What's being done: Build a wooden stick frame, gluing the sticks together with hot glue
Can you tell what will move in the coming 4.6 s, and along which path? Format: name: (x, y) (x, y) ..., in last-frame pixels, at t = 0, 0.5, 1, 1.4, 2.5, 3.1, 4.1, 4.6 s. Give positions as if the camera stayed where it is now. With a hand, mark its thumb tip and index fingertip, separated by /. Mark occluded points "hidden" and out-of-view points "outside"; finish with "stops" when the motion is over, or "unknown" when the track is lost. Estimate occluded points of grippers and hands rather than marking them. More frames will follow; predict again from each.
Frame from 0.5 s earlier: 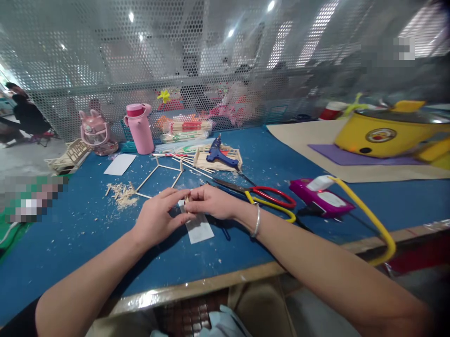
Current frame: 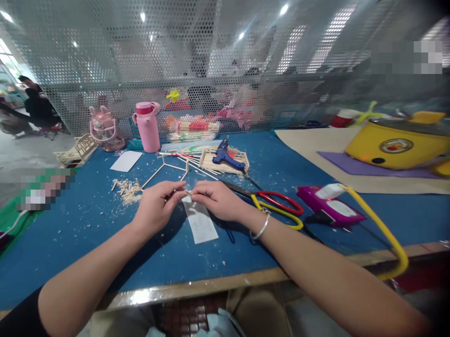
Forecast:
short wooden stick piece: (188, 192) (191, 193) (189, 190) (190, 191) (191, 203) (192, 208) stops
left hand: (185, 193)/(188, 187) (188, 199)/(191, 201) (192, 196)/(196, 203) (197, 198)/(197, 206) (191, 212)/(184, 176) (194, 221)/(186, 182) stops
right hand: (190, 197)/(193, 205) (188, 195)/(191, 199) (191, 193)/(184, 182) (190, 194)/(186, 185) (191, 200)/(192, 203) (191, 204)/(195, 207) (190, 207)/(193, 210) (190, 208)/(194, 210)

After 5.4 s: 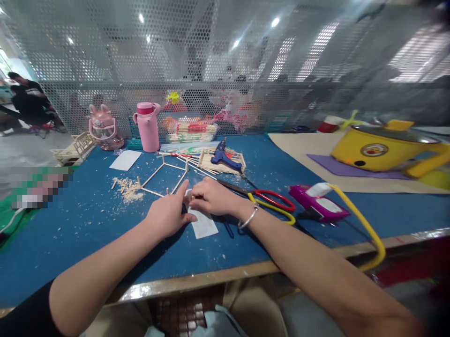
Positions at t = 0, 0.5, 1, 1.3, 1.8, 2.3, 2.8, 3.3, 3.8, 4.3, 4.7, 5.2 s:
short wooden stick piece: (188, 204) (188, 202) (195, 200) (189, 200) (170, 175) (166, 193) stops
left hand: (193, 217)/(186, 180) (194, 217)/(187, 180) (194, 208)/(188, 207) (191, 204)/(190, 187) (168, 178)/(170, 174) (166, 194)/(166, 195) (168, 194)/(168, 196) (169, 193)/(168, 195) (168, 195)/(168, 196) (167, 196)/(167, 198) (167, 197)/(167, 199) (167, 198)/(166, 202)
right hand: (188, 203)/(192, 204) (189, 199)/(192, 202) (191, 199)/(197, 202) (188, 199)/(194, 203) (172, 175)/(171, 179) (171, 192)/(169, 193) (170, 193)/(167, 195) (171, 192)/(167, 194) (169, 193)/(168, 197) stops

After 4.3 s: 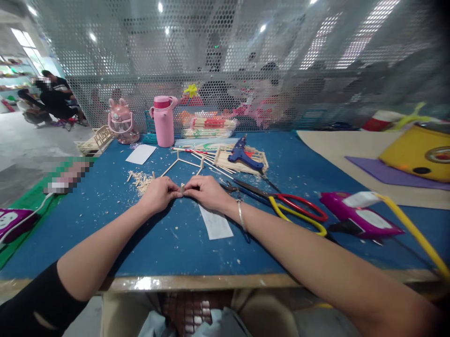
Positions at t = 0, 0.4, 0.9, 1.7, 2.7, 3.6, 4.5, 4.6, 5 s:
left hand: (181, 193)/(181, 195) (181, 194)/(181, 196) (181, 195)/(180, 200) (184, 181)/(180, 195) (188, 183)/(185, 187) (186, 184)/(183, 191) (182, 190)/(182, 190) (182, 190)/(182, 190) (178, 186)/(182, 187)

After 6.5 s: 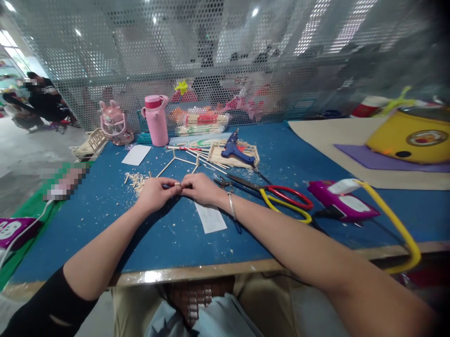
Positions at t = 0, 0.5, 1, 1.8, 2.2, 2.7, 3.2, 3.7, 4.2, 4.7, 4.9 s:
wooden stick frame: (175, 171) (175, 171) (181, 176) stops
short wooden stick piece: (179, 186) (177, 187) (178, 194) (173, 192) stops
left hand: (181, 188)/(180, 189) (182, 189)/(181, 192) (180, 195)/(180, 201) (172, 192)/(172, 197) (172, 191)/(175, 194) (171, 193)/(173, 192) (169, 194)/(171, 193) (171, 193)/(172, 193) (171, 191)/(173, 192) (172, 182)/(169, 191) (174, 183)/(168, 190)
right hand: (179, 192)/(179, 194) (225, 141)/(222, 142) (208, 170)/(202, 170) (183, 197)/(178, 192) (171, 194)/(170, 196) (172, 193)/(170, 196) (171, 193)/(170, 196) (172, 193)/(169, 196) (171, 193)/(169, 196) (172, 193)/(170, 197) (174, 191)/(169, 192)

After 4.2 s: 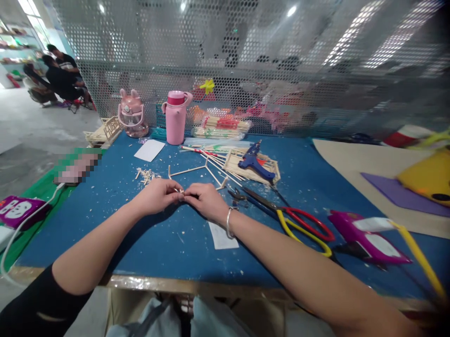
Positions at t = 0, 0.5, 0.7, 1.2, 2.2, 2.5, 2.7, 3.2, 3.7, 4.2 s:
short wooden stick piece: (182, 193) (184, 192) (183, 193) (182, 194) (182, 190) (182, 190) (183, 190) (191, 193) (201, 196) (214, 206)
left hand: (184, 196)/(184, 196) (186, 187)/(181, 195) (188, 188)/(181, 193) (189, 189)/(179, 189) (187, 189)/(181, 189) (187, 189)/(180, 189) (187, 189)/(180, 190) (173, 169)/(173, 172) (196, 190)/(197, 195) (213, 221)/(212, 185)
right hand: (182, 197)/(180, 200) (183, 196)/(181, 200) (186, 195)/(181, 195) (183, 196)/(178, 193) (181, 196)/(179, 199) (179, 196)/(179, 200) (179, 196)/(179, 200) (196, 175)/(190, 179) (207, 198)/(205, 205) (221, 208)/(216, 209)

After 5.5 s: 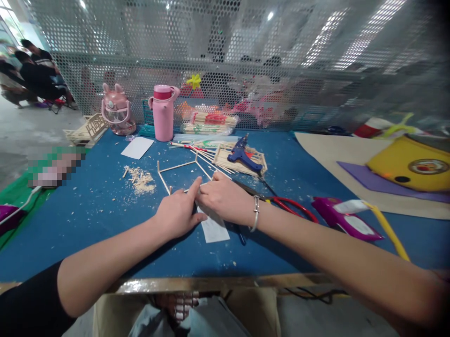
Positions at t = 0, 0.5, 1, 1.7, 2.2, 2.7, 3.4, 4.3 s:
short wooden stick piece: hidden hidden (200, 203) (204, 202) (201, 199) (203, 197) (201, 207) (208, 209)
left hand: (205, 216)/(199, 177) (203, 214)/(199, 177) (199, 206)/(195, 210) (204, 220)/(200, 179) (203, 219)/(199, 181) (203, 220)/(200, 184) (206, 208)/(212, 193) (203, 210)/(208, 210)
right hand: (201, 200)/(205, 203) (200, 201)/(203, 204) (202, 202)/(200, 206) (206, 204)/(207, 204) (204, 201)/(205, 203) (204, 198)/(205, 202) (206, 203)/(199, 205) (233, 202)/(190, 180)

